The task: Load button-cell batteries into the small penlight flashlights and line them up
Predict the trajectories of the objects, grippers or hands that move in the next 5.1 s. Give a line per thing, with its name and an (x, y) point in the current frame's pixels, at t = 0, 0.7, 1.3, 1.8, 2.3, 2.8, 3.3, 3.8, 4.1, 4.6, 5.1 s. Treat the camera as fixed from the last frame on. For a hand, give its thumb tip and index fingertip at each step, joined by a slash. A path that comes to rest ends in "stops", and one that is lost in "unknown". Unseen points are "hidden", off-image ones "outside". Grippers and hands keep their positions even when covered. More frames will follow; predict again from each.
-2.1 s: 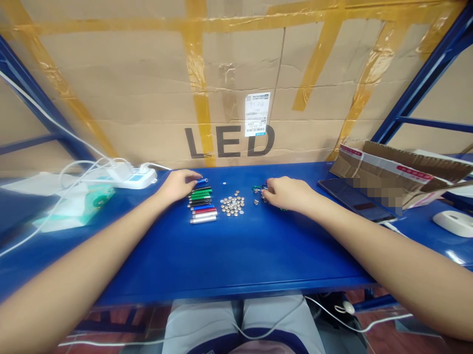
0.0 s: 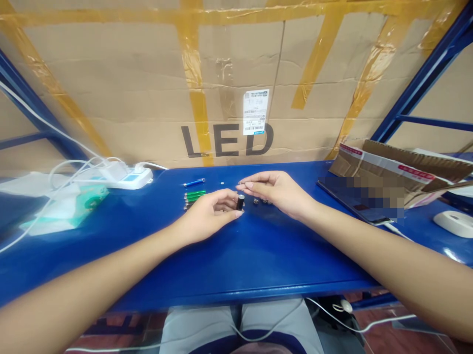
black penlight: (239, 203) (239, 202) (241, 203) (239, 202) (238, 200) (236, 202) (237, 202) (231, 200) stops
left hand: (245, 213)/(242, 204) (244, 212)/(240, 202) (244, 214)/(241, 204) (242, 211)/(240, 202) (241, 209)/(240, 200) (243, 210)/(240, 201) (242, 208)/(240, 201) (237, 204)/(236, 198) (235, 204)/(233, 198) (237, 206)/(234, 199) (238, 207)/(235, 202)
right hand: (243, 186)/(241, 183) (247, 184)/(248, 193) (248, 178)/(248, 181) (246, 185)/(244, 181) (245, 194)/(239, 187) (241, 200)/(236, 194) (240, 209)/(234, 194) (250, 203)/(241, 199) (249, 205)/(242, 202) (248, 206)/(244, 202) (255, 204)/(252, 207)

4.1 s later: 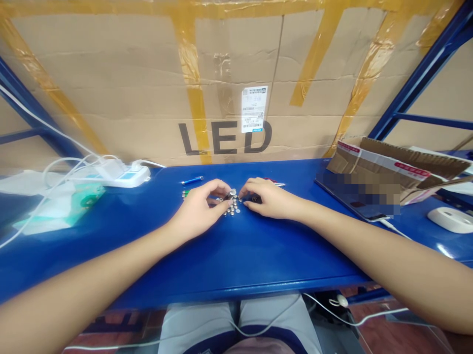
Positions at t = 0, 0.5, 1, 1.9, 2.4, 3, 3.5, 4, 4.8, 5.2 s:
right hand: (246, 203)/(240, 200) (246, 203)/(242, 199) (253, 201)/(250, 204) (252, 195)/(249, 201) (242, 192)/(237, 186) (240, 191)/(238, 186) (238, 205)/(230, 186) (247, 201)/(241, 198) (247, 199)/(244, 197) (245, 203)/(240, 202)

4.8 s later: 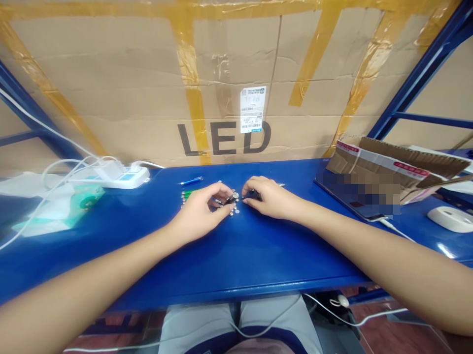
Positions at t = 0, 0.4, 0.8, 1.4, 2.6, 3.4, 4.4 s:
black penlight: (230, 200) (230, 200) (231, 200) (230, 199) (232, 199) (233, 198) (232, 216)
left hand: (236, 206)/(233, 199) (236, 206)/(233, 200) (235, 206)/(233, 200) (235, 207)/(233, 200) (238, 208)/(235, 201) (237, 206)/(235, 199) (243, 201)/(247, 216)
right hand: (246, 200)/(243, 197) (244, 204)/(239, 203) (245, 205)/(241, 204) (243, 191)/(238, 194) (237, 207)/(229, 189) (249, 199)/(257, 203) (247, 200)/(256, 212)

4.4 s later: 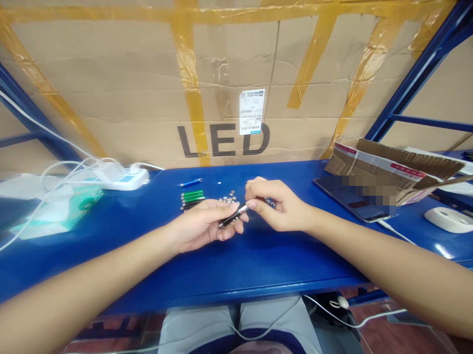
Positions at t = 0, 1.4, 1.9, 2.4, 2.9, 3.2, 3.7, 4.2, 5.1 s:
black penlight: (232, 217) (213, 185) (193, 186) stops
green penlight: (193, 194) (193, 194) (193, 194) (193, 194) (190, 195) (189, 192) (211, 190) (228, 208) (229, 200)
left hand: (243, 203)/(247, 217) (217, 186)/(217, 183) (193, 185)/(196, 184) (193, 190)/(195, 191) (190, 195)/(191, 195) (189, 195)/(188, 192) (217, 193)/(217, 189) (235, 211)/(237, 206) (233, 205)/(231, 201)
right hand: (247, 202)/(256, 214) (237, 199)/(244, 210) (239, 215)/(228, 206) (242, 211)/(231, 210) (243, 210)/(238, 211) (243, 211)/(242, 210) (249, 209)/(245, 213) (247, 208)/(247, 211) (241, 194)/(237, 193)

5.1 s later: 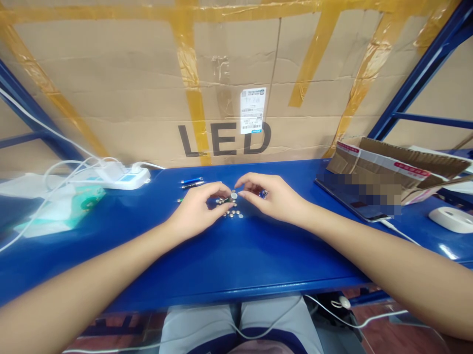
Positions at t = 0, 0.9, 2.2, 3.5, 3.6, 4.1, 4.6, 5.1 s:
right hand: (242, 193)/(238, 192) (236, 203)/(230, 200) (243, 209)/(235, 207) (258, 205)/(252, 208) (258, 205)/(252, 208) (244, 199)/(240, 198) (235, 197)/(238, 195) (234, 203)/(233, 198)

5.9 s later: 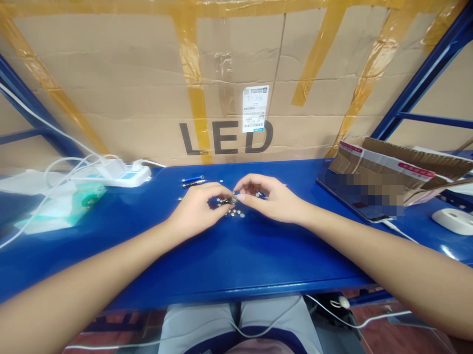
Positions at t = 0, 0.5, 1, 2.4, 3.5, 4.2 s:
right hand: (238, 197)/(236, 194) (242, 205)/(237, 198) (248, 194)/(246, 191) (241, 192)/(239, 190) (249, 212)/(245, 214) (254, 213)/(245, 211)

